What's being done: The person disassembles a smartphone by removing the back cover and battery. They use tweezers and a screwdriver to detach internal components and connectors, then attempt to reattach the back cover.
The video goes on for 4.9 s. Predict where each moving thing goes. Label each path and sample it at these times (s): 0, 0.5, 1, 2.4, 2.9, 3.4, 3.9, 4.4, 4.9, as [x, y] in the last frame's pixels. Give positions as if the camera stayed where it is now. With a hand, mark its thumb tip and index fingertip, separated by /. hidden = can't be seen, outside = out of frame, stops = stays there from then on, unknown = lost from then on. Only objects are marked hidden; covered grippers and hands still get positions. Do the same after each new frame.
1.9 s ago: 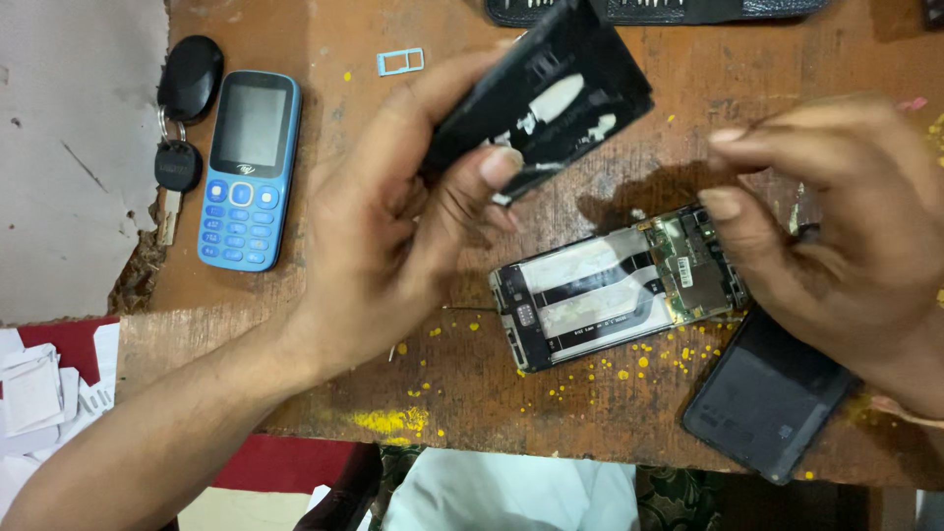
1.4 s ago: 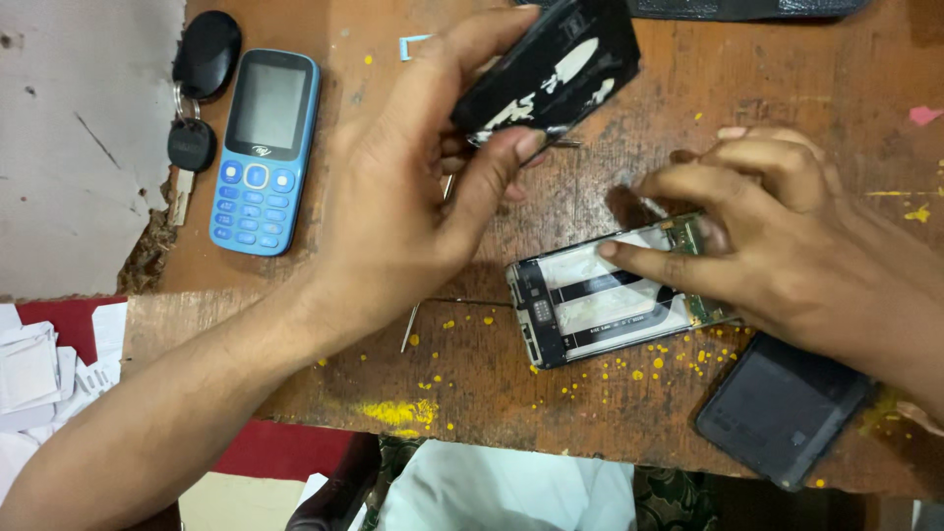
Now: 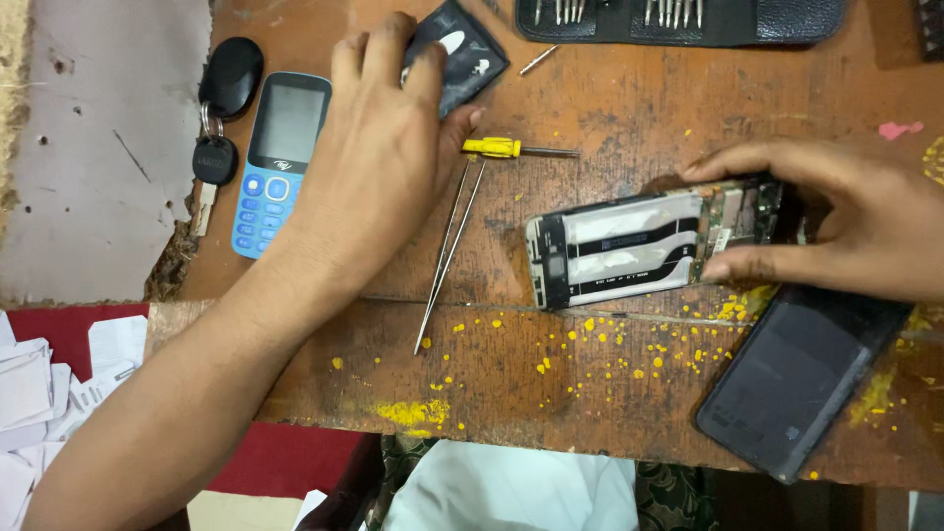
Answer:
opened smartphone body: [652, 243] [644, 243] [636, 247] [634, 242] [643, 226] stops
black phone back cover: [802, 375] [802, 375] [802, 375] [802, 375] [802, 375] [862, 354] [916, 376] [943, 382] outside
left hand: [477, 106]/[441, 45] [563, 333]/[578, 238] [472, 162]/[521, 109] [592, 374]/[601, 344] [601, 365]/[610, 338] [611, 371]/[622, 335] [629, 308]/[667, 284] [634, 308]/[678, 282] [602, 309]/[670, 287]
right hand: [732, 274]/[701, 184] [744, 301]/[707, 188] [763, 295]/[704, 183] [748, 312]/[700, 190] [791, 280]/[750, 165] [863, 297]/[865, 249] [882, 279]/[875, 239] [894, 275]/[884, 253] [824, 223]/[793, 199]

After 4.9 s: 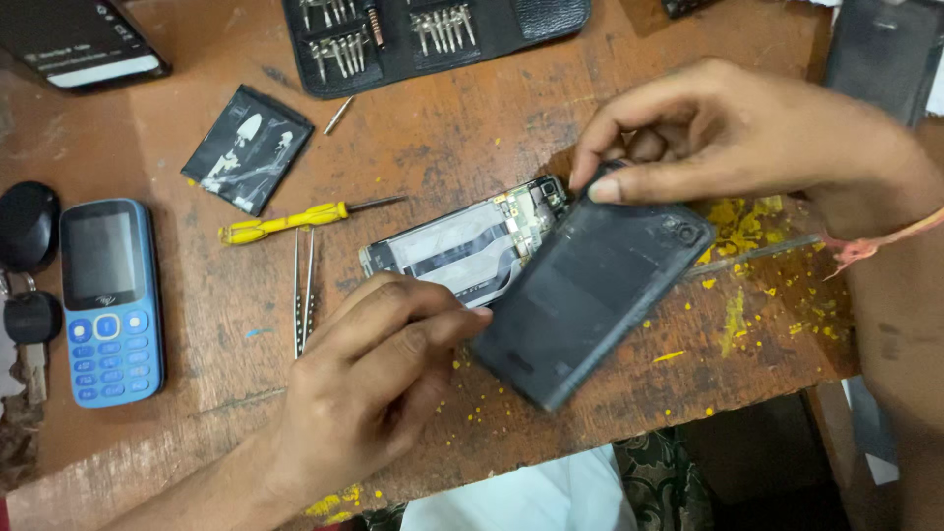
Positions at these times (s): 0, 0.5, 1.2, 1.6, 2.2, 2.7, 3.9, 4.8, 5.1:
black phone back cover: [593, 292] [606, 291] [500, 332] [462, 303] [466, 309] [453, 299] [374, 338] [399, 296] [378, 308]
left hand: [435, 352]/[472, 317] [454, 346]/[481, 311] [485, 372]/[487, 301] [474, 400]/[495, 353] [482, 399]/[471, 353] [458, 376]/[461, 324] [451, 352]/[470, 328] [461, 356]/[452, 330] [467, 359]/[454, 331]
right hand: [614, 202]/[591, 186] [615, 173]/[583, 203] [580, 218]/[550, 216] [574, 241]/[538, 239] [610, 300]/[576, 281] [615, 285]/[582, 266] [544, 366]/[511, 194] [555, 350]/[525, 206] [529, 347]/[507, 174]

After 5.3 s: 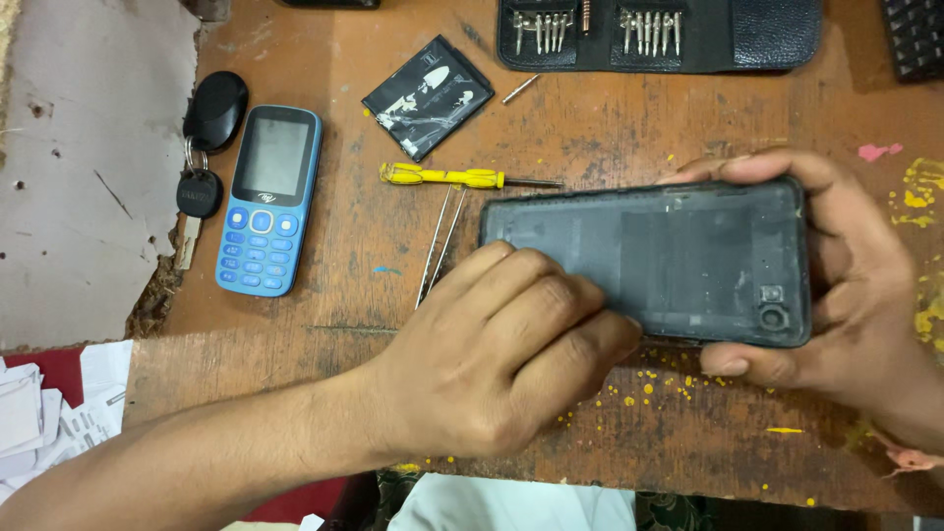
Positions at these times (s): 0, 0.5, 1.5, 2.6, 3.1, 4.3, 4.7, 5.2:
black phone back cover: [646, 263] [649, 277] [655, 296] [679, 296] [678, 305] [623, 266] [648, 275] [668, 266]
left hand: [611, 359]/[617, 317] [605, 346]/[608, 328] [589, 365]/[615, 349] [613, 380]/[623, 342] [605, 397]/[636, 367] [593, 342]/[608, 304] [581, 355]/[592, 332] [592, 331]/[594, 303]
right hand: [696, 353]/[733, 176] [688, 373]/[719, 182] [690, 413]/[744, 251] [849, 334]/[775, 279] [861, 336]/[768, 274] [685, 340]/[748, 168] [707, 392]/[784, 228] [832, 269]/[751, 245]

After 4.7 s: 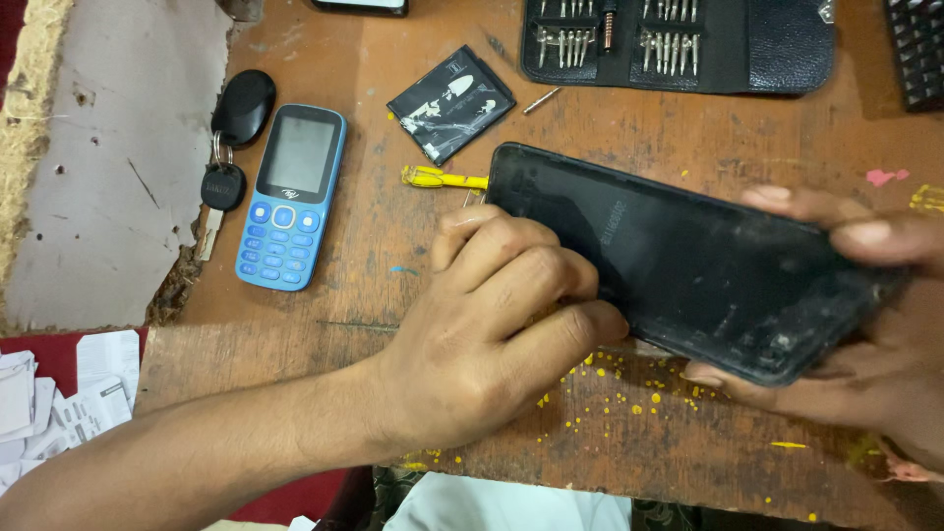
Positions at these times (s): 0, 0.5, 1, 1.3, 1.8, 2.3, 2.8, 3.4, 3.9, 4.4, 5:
opened smartphone body: [627, 283] [627, 283] [627, 283] [627, 283] [627, 283] [627, 283] [627, 283] [627, 283] [627, 283] [629, 276] [625, 306]
black phone back cover: hidden [712, 267] hidden hidden hidden [882, 162] [818, 168] [889, 159] [840, 217] stops
yellow screwdriver: [451, 180] [451, 180] [451, 180] [451, 180] [451, 180] [451, 180] [451, 180] [451, 180] hidden hidden [521, 199]
left hand: [604, 345]/[616, 323] [614, 324]/[621, 292] [620, 330]/[545, 252] [612, 314]/[581, 223] [573, 258]/[571, 187] [579, 251]/[546, 234] [577, 245]/[570, 215] [546, 231]/[537, 195] [522, 223]/[538, 184] [488, 214]/[494, 195] [520, 239]/[597, 194]
right hand: [714, 392]/[792, 236] [831, 281]/[752, 258] [906, 381]/[805, 314] [840, 374]/[820, 232] [790, 248]/[807, 150] [872, 210]/[887, 135] [895, 212]/[878, 173] [871, 213]/[907, 202] [770, 272]/[795, 181] [658, 376]/[655, 231] [680, 388]/[644, 247]

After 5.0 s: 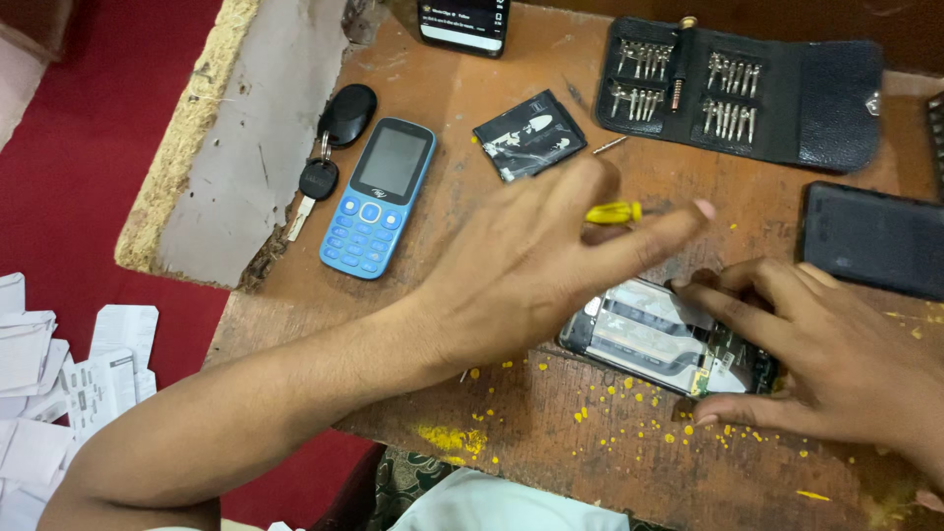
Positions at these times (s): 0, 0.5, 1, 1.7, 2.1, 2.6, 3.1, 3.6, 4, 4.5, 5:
opened smartphone body: [667, 339] [668, 341] [670, 345] [652, 356] [659, 354] [656, 357] [652, 359] [652, 360] [652, 360] [659, 366] [664, 371]
yellow screwdriver: [619, 214] [637, 265] [662, 339] [598, 218] [617, 242] [651, 309] [652, 326] [639, 350] [650, 374] [646, 361] [669, 392]
left hand: [604, 251]/[683, 220] [594, 294]/[693, 247] [652, 316]/[664, 257] [602, 275]/[591, 102] [598, 298]/[645, 141] [599, 348]/[684, 237] [604, 361]/[708, 267] [607, 358]/[660, 353] [637, 395]/[674, 369] [621, 379]/[703, 359] [642, 400]/[704, 384]
right hand: [714, 422]/[688, 288] [716, 422]/[686, 286] [726, 430]/[685, 297] [728, 414]/[703, 292] [734, 410]/[706, 286] [735, 408]/[705, 296] [734, 406]/[706, 290] [735, 409]/[702, 296] [736, 412]/[698, 300] [738, 436]/[699, 316] [734, 452]/[689, 322]

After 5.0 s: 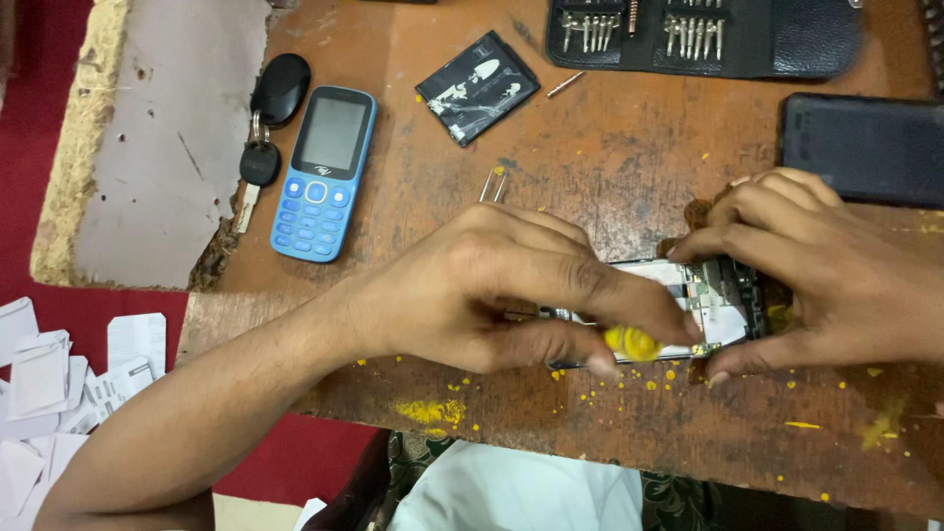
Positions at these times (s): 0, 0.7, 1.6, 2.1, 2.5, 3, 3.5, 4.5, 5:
opened smartphone body: [652, 311] [654, 329] [657, 340] [655, 336] stops
yellow screwdriver: [627, 341] hidden hidden hidden [619, 321] [605, 306] [589, 288] [592, 233] [594, 237]
left hand: [599, 353]/[656, 329] [575, 324]/[696, 306] [628, 340]/[682, 300] [620, 321]/[691, 310] [623, 341]/[675, 281] [555, 305]/[679, 263] [606, 306]/[665, 236] [604, 261]/[633, 182] [606, 265]/[639, 190]
right hand: [730, 385]/[675, 257] [707, 313]/[694, 281] [711, 320]/[680, 291] [716, 319]/[678, 285] [714, 316]/[681, 289] [714, 312]/[694, 292] [708, 318]/[674, 287] stops

